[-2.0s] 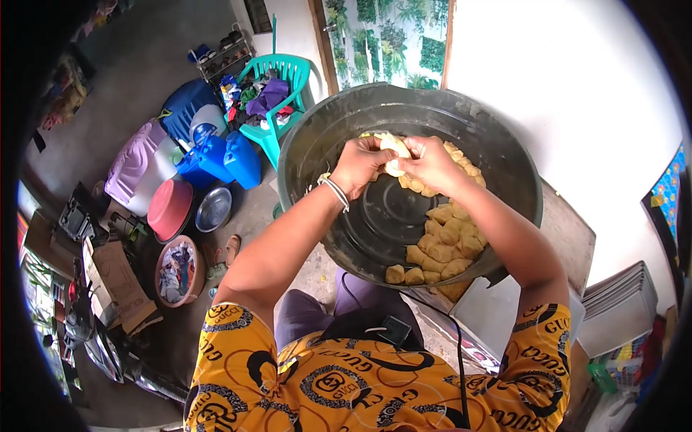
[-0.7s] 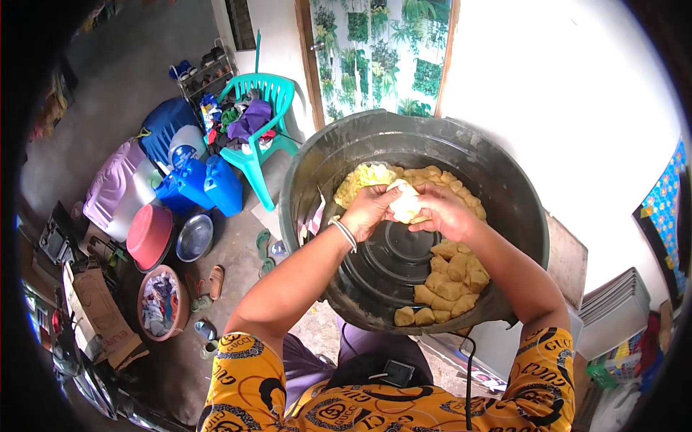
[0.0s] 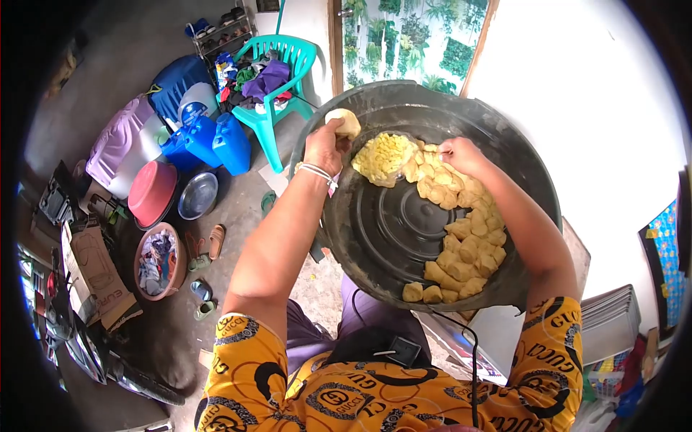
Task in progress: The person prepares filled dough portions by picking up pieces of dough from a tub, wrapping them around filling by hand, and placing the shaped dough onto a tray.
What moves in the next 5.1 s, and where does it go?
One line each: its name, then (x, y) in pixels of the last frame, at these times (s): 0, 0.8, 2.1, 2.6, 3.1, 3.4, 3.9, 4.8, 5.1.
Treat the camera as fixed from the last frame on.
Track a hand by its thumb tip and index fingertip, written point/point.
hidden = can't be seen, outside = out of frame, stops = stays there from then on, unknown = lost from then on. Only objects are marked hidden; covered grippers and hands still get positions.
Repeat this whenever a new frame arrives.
pale yellow dough piece: (344, 122) (344, 122) (355, 130) (416, 159) (426, 195) (417, 205) (414, 208) (404, 229) (394, 221)
left hand: (342, 118)/(342, 121) (347, 122)/(345, 118) (357, 130)/(356, 128) (415, 159)/(418, 151) (412, 199)/(418, 190) (410, 215)/(408, 203) (404, 233)/(404, 207) (381, 212)/(403, 199) (376, 217)/(394, 211)
right hand: (439, 156)/(437, 153) (388, 150)/(384, 142) (386, 119)/(384, 116) (421, 154)/(426, 152) (435, 195)/(422, 173) (424, 217)/(417, 193) (415, 206)/(415, 195) (411, 231)/(413, 216) (409, 231)/(400, 208)

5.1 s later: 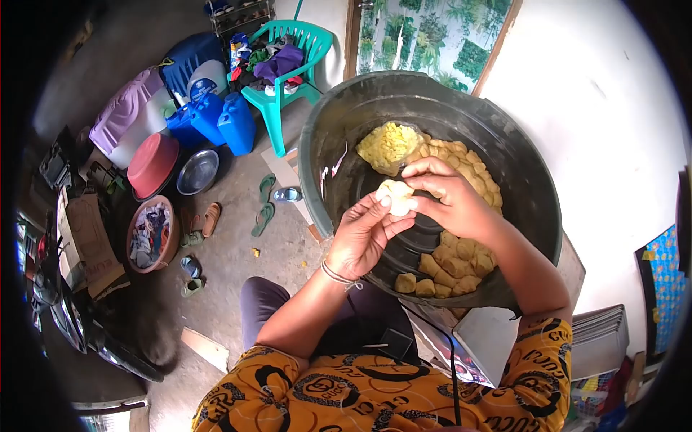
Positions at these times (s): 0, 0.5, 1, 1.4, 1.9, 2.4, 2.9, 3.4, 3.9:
pale yellow dough piece: (396, 198) (394, 210) (396, 198) (390, 205) (407, 197) (410, 198) (583, 247) (538, 307) (535, 311)
left hand: (377, 193)/(397, 189) (383, 200)/(404, 196) (382, 202)/(396, 182) (374, 200)/(388, 177) (386, 207)/(394, 184) (390, 208)/(399, 187) (288, 260)/(288, 262) (228, 246)/(238, 242) (263, 367)/(253, 365)
right hand: (410, 209)/(403, 185) (414, 213)/(405, 201) (414, 196)/(407, 179) (413, 211)/(394, 188) (416, 187)/(407, 182) (418, 182)/(410, 183) (592, 241)/(588, 242) (543, 306)/(543, 307) (544, 233)/(562, 221)

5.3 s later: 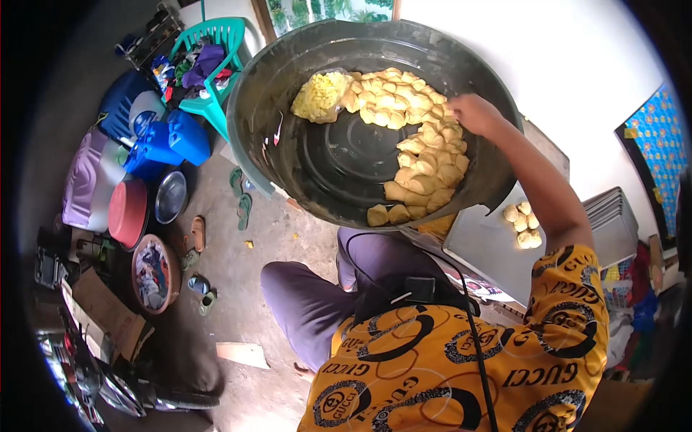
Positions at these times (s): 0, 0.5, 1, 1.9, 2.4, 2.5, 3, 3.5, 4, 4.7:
pale yellow dough piece: hidden hidden hidden (441, 119) (381, 114) (369, 124) (360, 142) (361, 140) (356, 144) (324, 164)
left hand: (289, 352)/(278, 356) (315, 265)/(312, 248) (391, 218)/(378, 205) (378, 243)/(376, 235) (362, 151)/(360, 146) (355, 135)/(363, 133) (362, 138)/(360, 131) (361, 140)/(356, 133) (347, 143)/(352, 139) (318, 161)/(324, 159)
right hand: (456, 115)/(449, 109) (403, 166)/(404, 158) (438, 114)/(440, 110) (433, 131)/(442, 125) (392, 108)/(377, 103) (373, 120)/(363, 113) (366, 137)/(365, 132) (367, 131)/(366, 134) (359, 143)/(359, 138) (359, 127)/(356, 118)

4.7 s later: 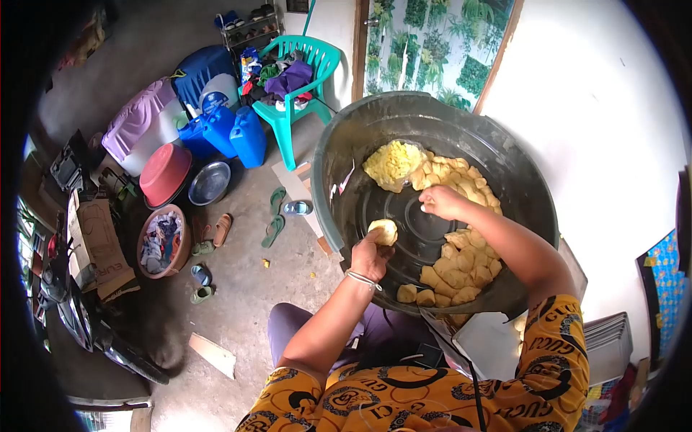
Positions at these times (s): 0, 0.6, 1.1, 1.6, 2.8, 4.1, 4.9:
pale yellow dough piece: (383, 231) (375, 227) (369, 232) (365, 236) (366, 240) (362, 242) (361, 243)
clear plastic bag of yellow filling: (393, 164) (393, 162) (383, 201) (385, 226) stops
left hand: (379, 227)/(384, 227) (370, 226)/(375, 224) (365, 231)/(367, 228) (359, 236)/(363, 233) (360, 238)/(364, 234) (356, 242)/(359, 237) unknown
right hand: (423, 209)/(423, 200) (383, 185)/(383, 182) (388, 235)/(383, 232) (412, 231)/(403, 226) (416, 229)/(406, 215) (410, 240)/(405, 217) (418, 229)/(408, 214)

